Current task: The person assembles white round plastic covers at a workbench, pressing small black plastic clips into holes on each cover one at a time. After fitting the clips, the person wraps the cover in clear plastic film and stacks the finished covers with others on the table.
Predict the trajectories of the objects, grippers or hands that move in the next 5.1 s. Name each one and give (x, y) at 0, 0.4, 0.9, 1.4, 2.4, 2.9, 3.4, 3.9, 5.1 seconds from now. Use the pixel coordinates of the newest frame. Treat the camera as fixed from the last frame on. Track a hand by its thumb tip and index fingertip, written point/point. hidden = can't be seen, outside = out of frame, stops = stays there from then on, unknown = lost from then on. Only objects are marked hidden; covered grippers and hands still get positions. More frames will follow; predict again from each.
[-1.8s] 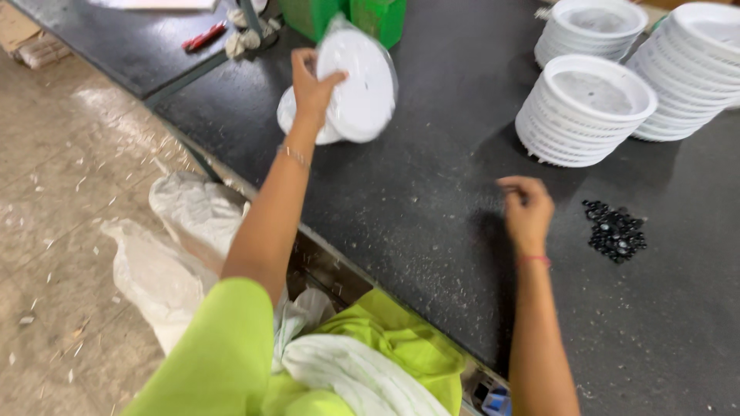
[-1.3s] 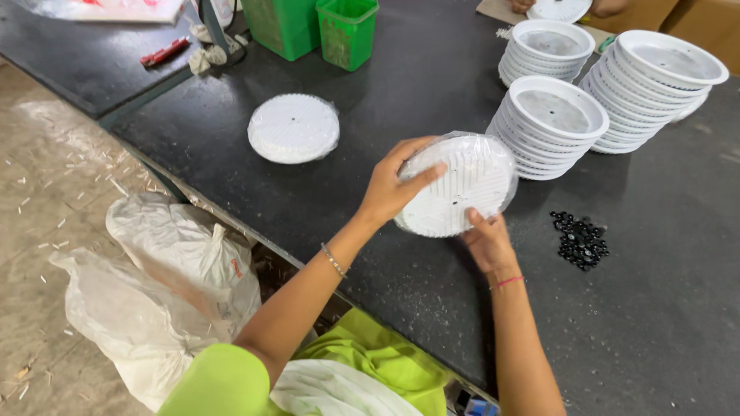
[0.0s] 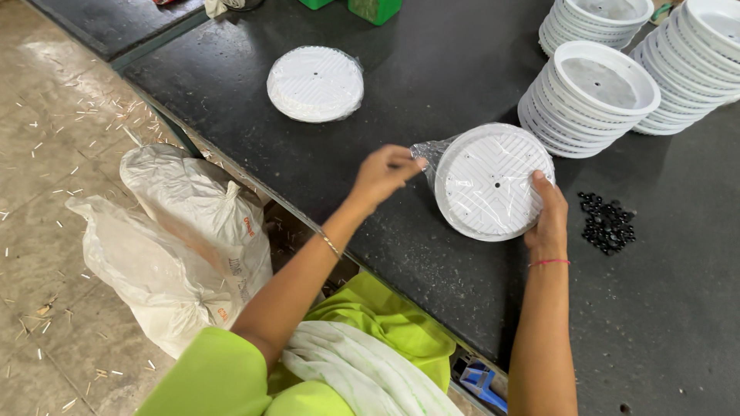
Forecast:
white round ribbed plastic cover: (496, 181) (493, 182) (469, 182) (422, 180) (419, 170) (416, 171) (436, 180) (460, 179) (501, 158)
clear plastic bag: (480, 178) (477, 178) (473, 181) (426, 180) (443, 158) (439, 170) (454, 183) (438, 159) (107, 187)
left hand: (422, 161)/(413, 154) (419, 168)/(415, 170) (450, 173)/(440, 134) (430, 156)/(444, 134) (406, 106)/(407, 106) (466, 153)/(464, 149) (426, 107)/(413, 105) (397, 91)/(401, 96) (125, 210)/(85, 189)
right hand: (540, 174)/(528, 169) (537, 175)/(528, 169) (501, 174)/(522, 155) (442, 177)/(456, 144) (494, 201)/(493, 200) (476, 179)/(481, 159) (489, 189)/(483, 192) (515, 184)/(510, 188) (542, 186)/(537, 187)

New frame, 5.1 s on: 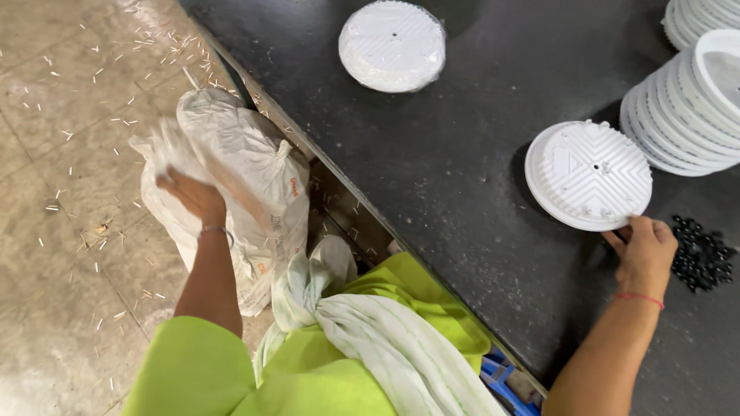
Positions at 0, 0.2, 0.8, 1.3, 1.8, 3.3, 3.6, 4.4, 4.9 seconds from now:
white round ribbed plastic cover: (592, 173) (587, 170) (570, 171) (569, 173) (548, 179) (536, 166) (534, 164) (538, 166) (544, 158)
small black plastic clip: hidden hidden hidden hidden hidden (636, 165) (552, 147) stops
left hand: (190, 173)/(155, 148) (236, 221)/(220, 214) (212, 177)/(202, 179) (463, 106)/(468, 111) (550, 120)/(552, 121) (532, 108)/(531, 108) (534, 108)/(533, 107) (534, 107)/(532, 108) (539, 100)/(538, 100)
right hand: (636, 215)/(628, 214) (628, 214)/(622, 215) (614, 214)/(613, 209) (617, 208)/(622, 192) (612, 196)/(615, 180) (630, 170)/(642, 160) (556, 150)/(558, 136) (565, 155)/(563, 139) (572, 174)/(555, 148)

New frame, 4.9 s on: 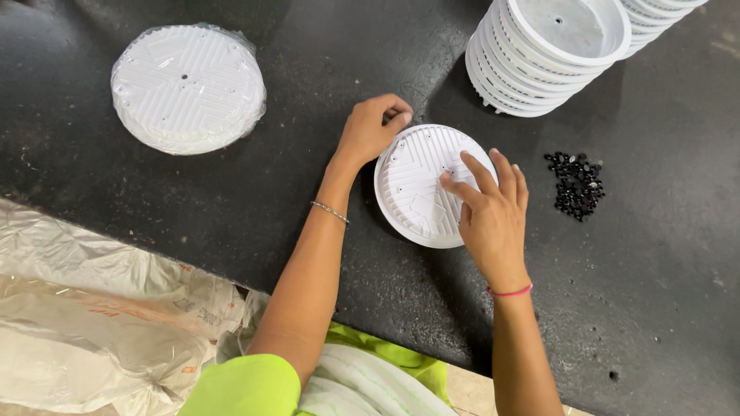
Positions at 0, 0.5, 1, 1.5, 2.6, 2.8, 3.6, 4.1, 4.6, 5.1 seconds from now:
white round ribbed plastic cover: (437, 185) (437, 189) (469, 211) (501, 86) (555, 3) (558, 5) outside hidden hidden hidden
white round ribbed plastic cover: hidden hidden (422, 186) (422, 186) (422, 186) (422, 186) (422, 186) (422, 186) (442, 192) (441, 192)
small black plastic clip: (443, 180) (442, 182) (475, 205) (492, 97) hidden hidden hidden hidden hidden hidden
stack of white round covers: (546, 53) (546, 53) (546, 53) (546, 53) (546, 53) (538, 41) (518, 32) stops
left hand: (407, 116)/(407, 114) (414, 112)/(388, 135) (390, 86)/(387, 87) (362, 79)/(361, 80) (353, 77)/(353, 78) (357, 79)/(356, 80) (369, 89)/(370, 84) (382, 115)/(387, 110) (383, 160)/(408, 147) (383, 170)/(406, 152)
right hand: (471, 201)/(444, 179) (498, 192)/(494, 166) (534, 189)/(515, 192) (604, 87)/(590, 108) (563, 82)/(600, 66) (493, 99)/(546, 90) (500, 116)/(504, 101) (528, 178)/(527, 163) (509, 206)/(508, 173) (504, 210)/(489, 192)

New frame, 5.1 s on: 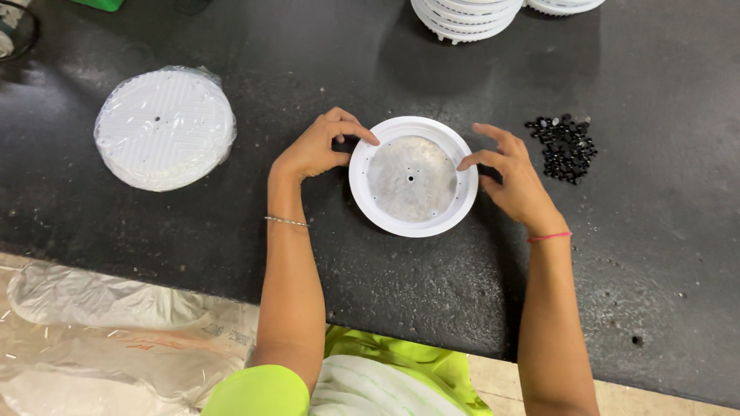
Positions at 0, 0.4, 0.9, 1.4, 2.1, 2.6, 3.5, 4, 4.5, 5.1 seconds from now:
white round ribbed plastic cover: (413, 177) (416, 178) (427, 132) (413, 158) (417, 156) stops
small black plastic clip: hidden hidden hidden hidden hidden hidden hidden (506, 166) (503, 162) (417, 143)
left hand: (355, 166)/(373, 144) (355, 164)/(373, 153) (370, 138)/(378, 124) (371, 133)/(369, 125) (373, 133)/(374, 125) stops
right hand: (483, 183)/(462, 168) (480, 185)/(467, 174) (493, 148)/(485, 145) (547, 137)/(551, 128) (569, 146)/(555, 132) (557, 149)/(542, 128) (515, 159)/(521, 153) (514, 170)/(517, 158) (506, 170)/(511, 157) (424, 149)/(419, 137)

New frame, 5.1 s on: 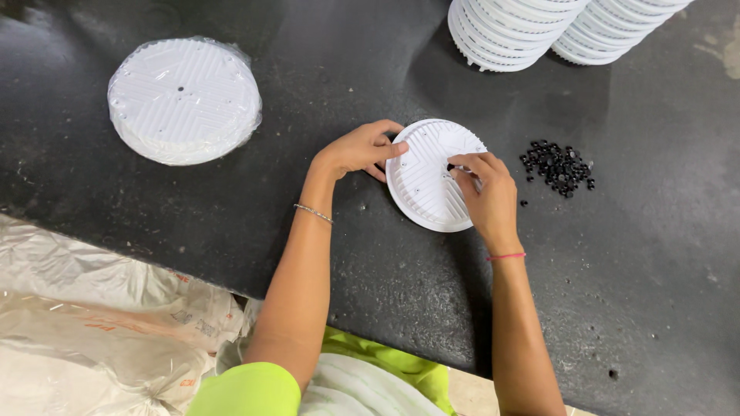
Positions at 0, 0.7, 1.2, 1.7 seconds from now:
right hand: (455, 172)/(453, 161) (461, 174)/(456, 159) (483, 187)/(452, 169) (469, 180)/(450, 168)

